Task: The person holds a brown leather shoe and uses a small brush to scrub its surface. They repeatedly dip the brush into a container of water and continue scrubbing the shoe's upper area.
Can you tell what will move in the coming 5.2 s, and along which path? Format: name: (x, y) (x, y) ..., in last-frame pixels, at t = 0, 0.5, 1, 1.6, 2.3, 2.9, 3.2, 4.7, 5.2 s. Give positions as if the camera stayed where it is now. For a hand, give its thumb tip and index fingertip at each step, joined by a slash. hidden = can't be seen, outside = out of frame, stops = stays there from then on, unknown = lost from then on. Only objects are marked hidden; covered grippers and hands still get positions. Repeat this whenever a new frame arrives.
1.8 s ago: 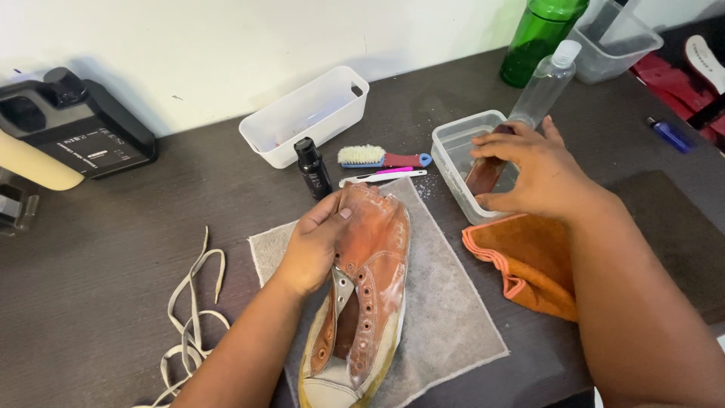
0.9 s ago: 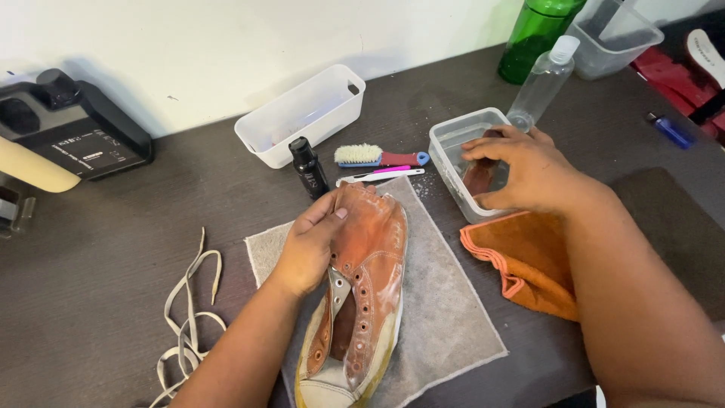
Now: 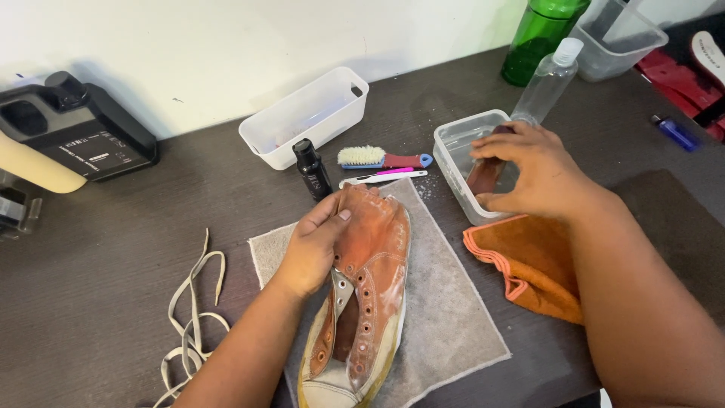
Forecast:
wooden shoe brush: (487, 168) (510, 143) (513, 147) (512, 147) (512, 148) (520, 144) (526, 140) stops
right hand: (482, 205)/(479, 161) (486, 179)/(496, 135) (484, 182)/(498, 142) (483, 182)/(496, 144) (483, 182)/(496, 141) (520, 161)/(531, 124) (552, 136)/(540, 130) stops

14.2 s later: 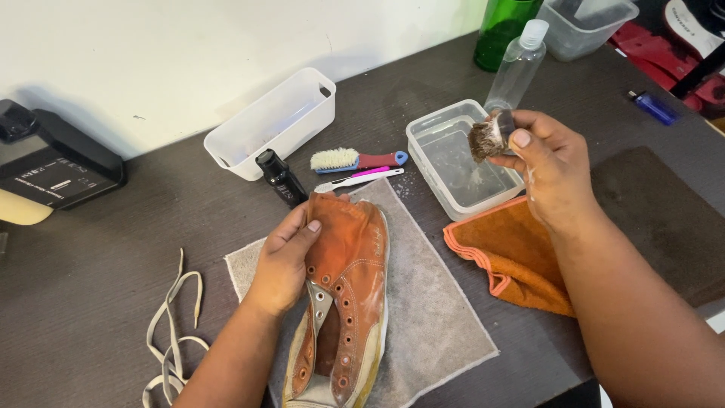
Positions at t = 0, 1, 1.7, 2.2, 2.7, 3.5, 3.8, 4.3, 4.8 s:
right hand: (516, 132)/(501, 120) (514, 133)/(500, 121) (525, 141)/(512, 114) (518, 142)/(507, 113) (508, 145)/(504, 117) (501, 141)/(495, 121) stops

